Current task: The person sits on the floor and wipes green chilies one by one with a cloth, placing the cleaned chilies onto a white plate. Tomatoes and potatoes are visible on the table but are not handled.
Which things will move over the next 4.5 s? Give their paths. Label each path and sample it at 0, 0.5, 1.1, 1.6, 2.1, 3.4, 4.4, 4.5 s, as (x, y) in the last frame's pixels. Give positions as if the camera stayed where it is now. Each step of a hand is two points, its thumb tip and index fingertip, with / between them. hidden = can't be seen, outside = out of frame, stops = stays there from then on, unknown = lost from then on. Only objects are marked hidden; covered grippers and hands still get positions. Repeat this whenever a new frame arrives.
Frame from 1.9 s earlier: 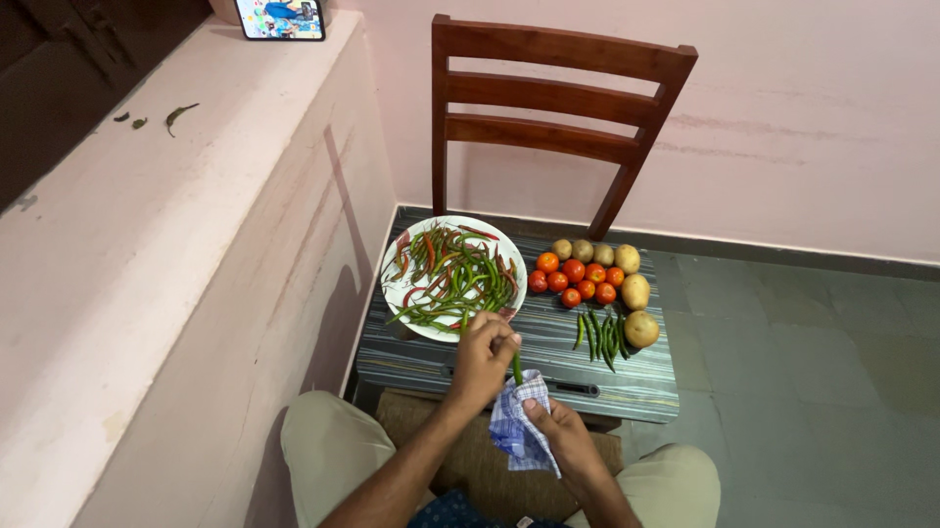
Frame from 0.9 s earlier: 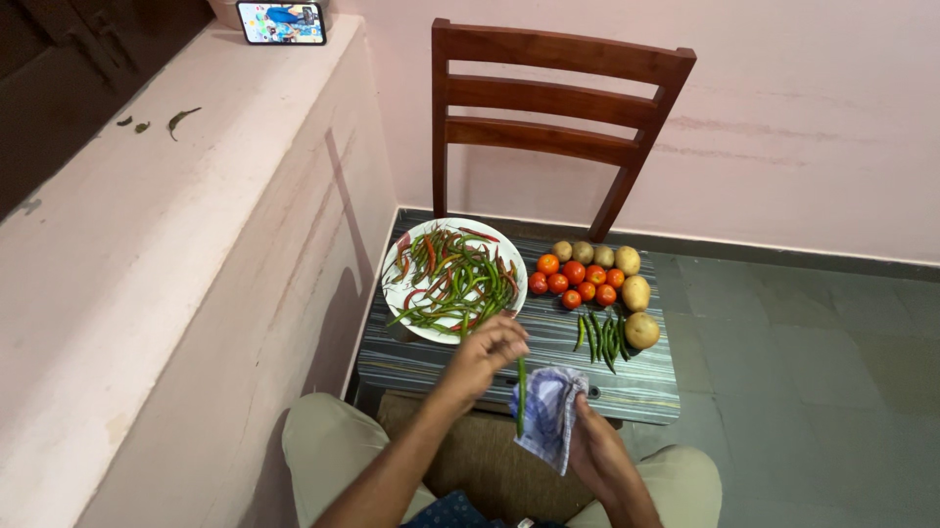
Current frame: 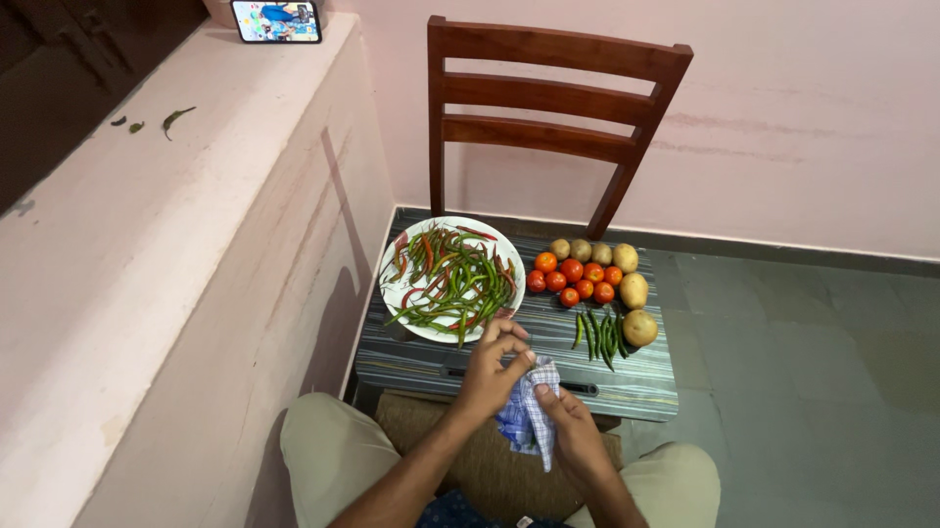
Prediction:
blue and white checked cloth: (529, 411) (524, 421) (555, 408) (537, 393) (532, 404) (546, 400) (528, 420) (527, 420)
curved dark green chili: (525, 397) (519, 359) (479, 357) (529, 421) (527, 360) (523, 399) (522, 364) (521, 365)
left hand: (533, 356)/(528, 360) (501, 325)/(500, 333) (470, 302)/(476, 305) (541, 360)/(544, 357) (526, 343)/(526, 347) (523, 361)/(533, 362) (508, 338)/(509, 343) (507, 334)/(506, 341)
right hand: (543, 389)/(527, 394) (536, 397)/(521, 406) (584, 388)/(554, 391) (554, 373)/(538, 377) (546, 380)/(526, 393) (578, 386)/(550, 386) (542, 394)/(526, 405) (542, 395)/(523, 405)

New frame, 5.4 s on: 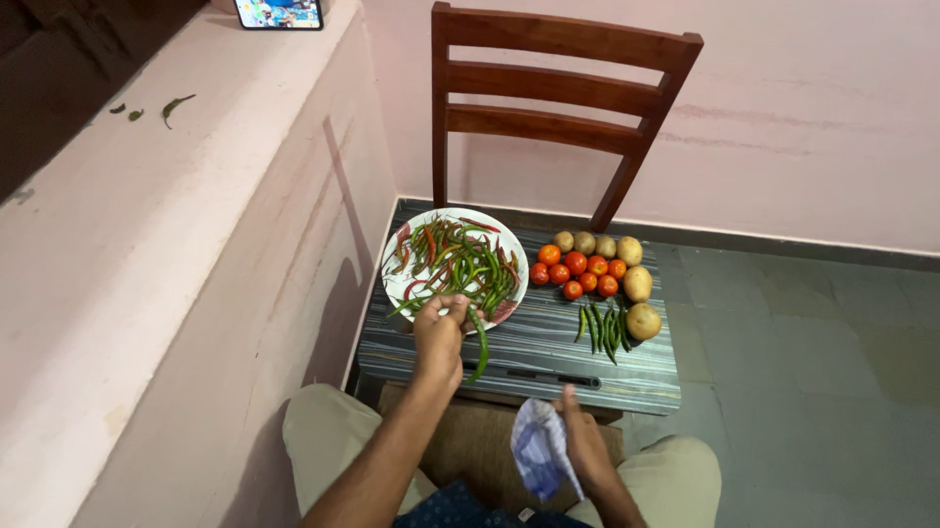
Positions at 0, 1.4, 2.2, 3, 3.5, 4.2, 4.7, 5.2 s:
blue and white checked cloth: (540, 447) (546, 438) (542, 441) (514, 373) (509, 363) stops
curved dark green chili: (482, 349) (571, 364) (559, 310) stops
long light green chili: hidden hidden hidden hidden hidden hidden (490, 279) (485, 378)
left hand: (463, 295)/(466, 298) (542, 414)/(533, 396) (541, 417)/(535, 399) (505, 372)/(501, 355) (475, 350)/(471, 341) (453, 356)/(452, 349) (466, 348)/(467, 340) (484, 350)/(487, 349)
right hand: (569, 389)/(539, 414) (587, 353)/(581, 349) (554, 318)/(564, 316) (518, 355)/(511, 352) (519, 317)/(527, 297) (452, 276)/(458, 266) (495, 275)/(490, 278) (513, 358)/(513, 350)

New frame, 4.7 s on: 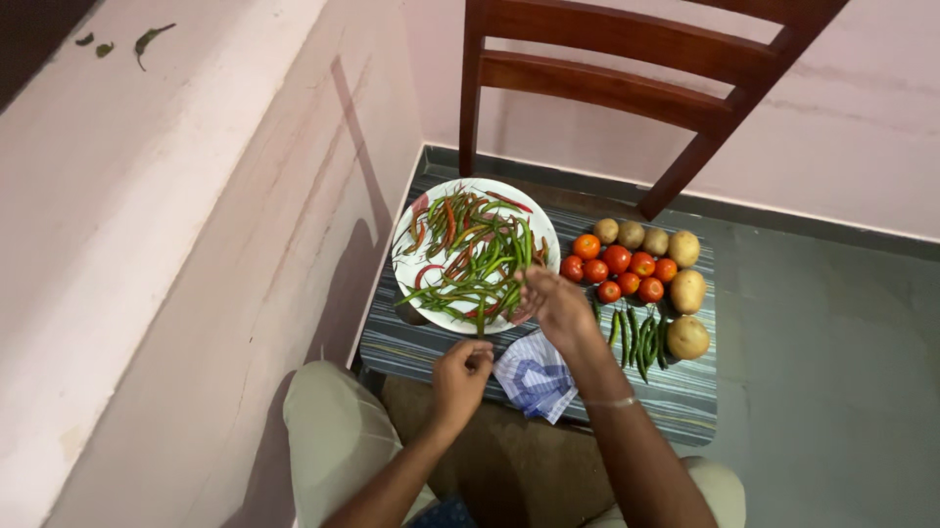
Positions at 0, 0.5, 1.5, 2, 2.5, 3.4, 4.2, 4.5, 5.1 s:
blue and white checked cloth: (535, 375) (534, 365) (547, 369) (588, 433) (565, 450) (568, 459) (589, 478) (623, 437) (579, 448)
long light green chili: (524, 279) (506, 391) (507, 409) (563, 427) (567, 414) (576, 390) (536, 379) (585, 444) (589, 397)
left hand: (487, 354)/(489, 345) (508, 361)/(511, 357) (520, 379)/(520, 376) (567, 416)/(562, 409) (567, 405)/(572, 410) (570, 364)/(570, 367) (539, 326)/(541, 329) (598, 406)/(597, 414) (586, 384)/(586, 392)
right hand: (530, 274)/(524, 277) (539, 369)/(539, 356) (562, 368)/(560, 352) (619, 422)/(584, 404) (594, 438)/(572, 414) (591, 435)/(566, 434) (624, 453)/(591, 443) (657, 439)/(624, 418) (600, 429)/(574, 413)

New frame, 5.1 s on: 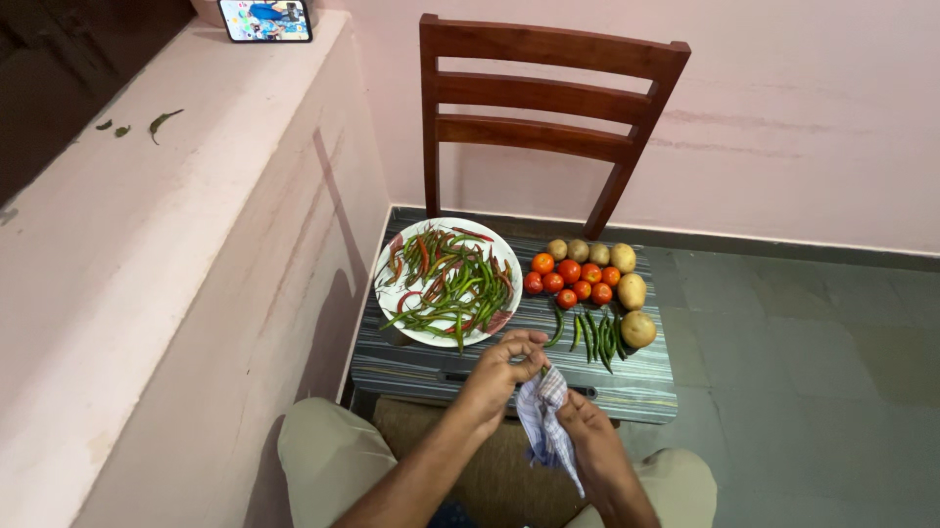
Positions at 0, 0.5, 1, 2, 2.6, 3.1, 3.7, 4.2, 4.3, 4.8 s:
blue and white checked cloth: (546, 422) (552, 439) (546, 447) (540, 447) (533, 456) (545, 462) (556, 438) (543, 434) (541, 436) (533, 455)
long light green chili: (545, 371) (537, 370) (527, 375) hidden (518, 391) (518, 392) (541, 432) (532, 415) (530, 411) (520, 392)
left hand: (541, 361)/(542, 367) (522, 343)/(530, 353) (512, 335)/(519, 342) (542, 396)/(544, 389) (514, 359)/(521, 361) (501, 346)/(508, 348) (548, 392)/(551, 389) (539, 388)/(538, 384) (538, 387)/(535, 384) (514, 359)/(513, 362)
right hand: (560, 399)/(538, 393) (565, 412)/(545, 409) (558, 422)/(539, 423) (549, 417)/(531, 420) (542, 429)/(524, 432) (554, 438)/(535, 436) (571, 419)/(549, 412) (551, 414)/(534, 406) (549, 417)/(532, 409) (540, 433)/(522, 429)

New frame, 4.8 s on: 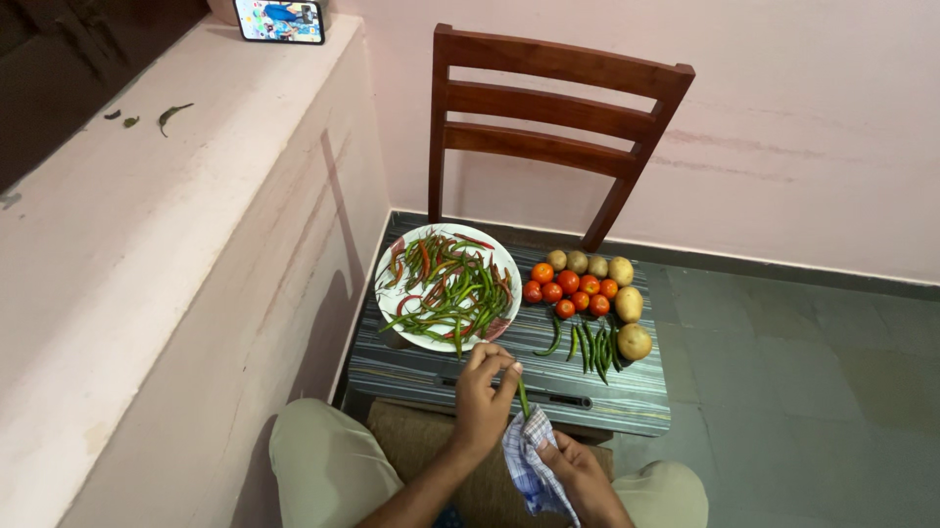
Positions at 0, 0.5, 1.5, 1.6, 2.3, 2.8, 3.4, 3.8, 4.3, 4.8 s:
blue and white checked cloth: (532, 463) (561, 461) (541, 448) (541, 448) (528, 461) (527, 470) (553, 444) (537, 434) (524, 430) (533, 431)
long light green chili: (523, 399) (502, 399) (537, 473) (539, 474) (526, 402) (514, 400) (517, 411) (520, 394) (523, 373) (533, 371)
left hand: (518, 366)/(516, 369) (509, 360)/(515, 367) (543, 413)/(551, 404) (542, 404)/(546, 401) (520, 380)/(514, 386) (503, 365)/(496, 375) (522, 392)/(521, 394) (536, 401)/(538, 400) (516, 359)/(515, 357) (526, 352)/(531, 362)
right hand: (540, 442)/(521, 437) (576, 444)/(550, 441) (554, 424)/(539, 417) (552, 426)/(538, 416) (537, 439)/(521, 438) (534, 450)/(520, 449) (579, 430)/(551, 428) (546, 419)/(533, 403) (533, 411)/(517, 406) (543, 408)/(527, 410)

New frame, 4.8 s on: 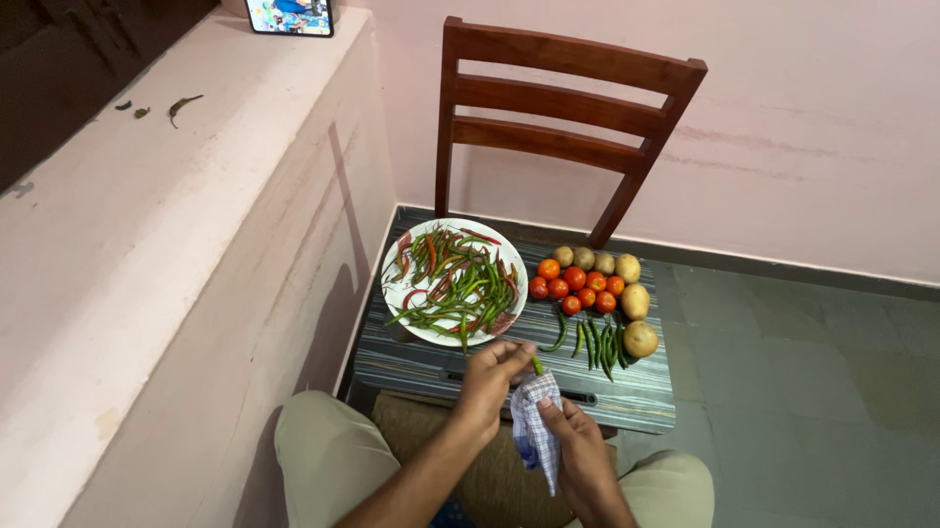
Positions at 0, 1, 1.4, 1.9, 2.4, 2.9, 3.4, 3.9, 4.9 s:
blue and white checked cloth: (536, 425) (575, 404) (539, 419) (532, 428) (536, 439) (540, 448) (572, 417) (545, 430) (561, 453)
long light green chili: (536, 365) (562, 404) (549, 390) (534, 374) (529, 375) (526, 377) (536, 422) (527, 399) (511, 355)
left hand: (530, 346)/(534, 357) (554, 391)/(559, 389) (539, 386)/(543, 377) (527, 363)/(529, 363) (514, 353)/(519, 358) (505, 348)/(509, 352) (538, 387)/(541, 394) (546, 390)/(550, 391) (502, 326)/(505, 333)
right hand: (546, 402)/(530, 404) (602, 394)/(574, 390) (555, 395)/(535, 399) (551, 406)/(531, 407) (552, 416)/(532, 416) (554, 424)/(534, 427) (603, 411)/(572, 403) (562, 405)/(540, 408) (580, 427)/(555, 426)

